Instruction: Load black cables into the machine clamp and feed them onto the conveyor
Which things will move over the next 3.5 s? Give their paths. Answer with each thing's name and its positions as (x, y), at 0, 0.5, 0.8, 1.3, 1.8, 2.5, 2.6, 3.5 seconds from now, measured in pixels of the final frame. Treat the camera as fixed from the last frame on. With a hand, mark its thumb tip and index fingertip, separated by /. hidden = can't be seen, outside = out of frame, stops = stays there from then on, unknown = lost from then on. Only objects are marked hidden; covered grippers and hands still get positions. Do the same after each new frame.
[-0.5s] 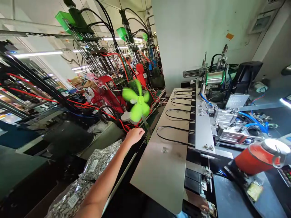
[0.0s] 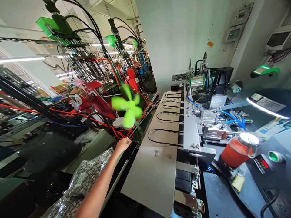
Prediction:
black cable: hidden (128, 123) (139, 167) (138, 168) (139, 154) (134, 164) (133, 163) (130, 163)
left hand: (132, 142)/(130, 142) (142, 120)/(142, 120) (206, 177)/(204, 183) (206, 183)/(201, 194) (195, 188)/(192, 195) (197, 171)/(194, 177) (193, 165)/(191, 172) (191, 166)/(191, 174)

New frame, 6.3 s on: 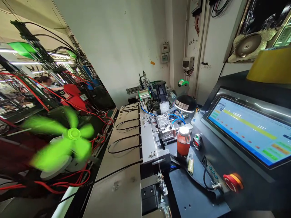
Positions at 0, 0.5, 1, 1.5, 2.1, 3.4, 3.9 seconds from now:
black cable: (93, 183) (94, 181) (94, 176) (101, 189) (105, 194) (102, 190) (102, 189)

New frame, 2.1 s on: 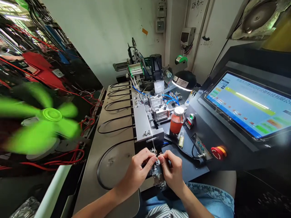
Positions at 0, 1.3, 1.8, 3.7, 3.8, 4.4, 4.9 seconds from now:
black cable: (98, 171) (95, 168) (94, 167) (96, 144) stops
black cable: hidden hidden hidden hidden hidden (56, 142) (91, 182)
left hand: (156, 158)/(157, 164) (150, 152)/(152, 159) (151, 152)/(150, 156) (75, 160)/(74, 165) (80, 166)/(76, 166) (59, 143)/(65, 140) (158, 159)/(159, 164)
right hand: (160, 157)/(160, 165) (165, 152)/(165, 160) (157, 148)/(159, 156) unknown

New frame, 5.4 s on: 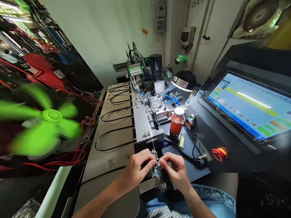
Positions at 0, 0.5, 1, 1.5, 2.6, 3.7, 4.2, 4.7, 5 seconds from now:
black cable: (86, 181) (85, 190) (84, 188) (82, 189) (83, 183) hidden hidden (83, 162) (96, 170)
left hand: (156, 160)/(155, 167) (151, 153)/(150, 162) (149, 152)/(150, 160) (150, 152)/(150, 159) (145, 156)/(146, 159) unknown
right hand: (161, 160)/(160, 168) (163, 156)/(161, 163) (167, 154)/(167, 162) (157, 149)/(160, 157) (165, 157)/(159, 155) unknown

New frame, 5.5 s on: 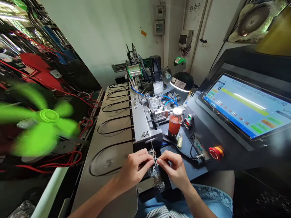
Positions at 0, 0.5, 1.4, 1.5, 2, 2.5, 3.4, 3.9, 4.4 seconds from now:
black cable: (90, 168) (90, 171) (90, 169) (88, 169) (83, 166) (86, 166) (92, 144) stops
left hand: (153, 161)/(153, 166) (149, 153)/(150, 161) (149, 152)/(149, 159) (149, 153)/(149, 156) (149, 156)/(154, 154) (144, 154)/(144, 157) (123, 160)/(125, 162) (75, 175)/(72, 174) (70, 151)/(71, 153)
right hand: (158, 162)/(159, 169) (162, 156)/(162, 164) (155, 148)/(158, 157) (155, 148)/(157, 157) (156, 148)/(157, 156) (160, 156)/(154, 154) (171, 160)/(169, 153) unknown

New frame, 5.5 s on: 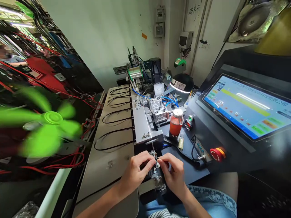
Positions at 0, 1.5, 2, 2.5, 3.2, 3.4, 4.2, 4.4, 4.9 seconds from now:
black cable: (84, 199) (81, 194) (78, 195) (76, 194) (78, 191) (78, 192) (83, 174) (85, 175) (91, 177)
left hand: (155, 160)/(155, 167) (149, 154)/(150, 157) (149, 159)/(154, 155) (143, 157)/(146, 157) stops
right hand: (160, 161)/(158, 166) (156, 150)/(158, 158) (157, 149)/(159, 157) (161, 152)/(158, 154) (163, 159)/(159, 160) (170, 160)/(164, 158) (173, 160)/(168, 165) (173, 159)/(168, 165) (164, 160)/(161, 163)

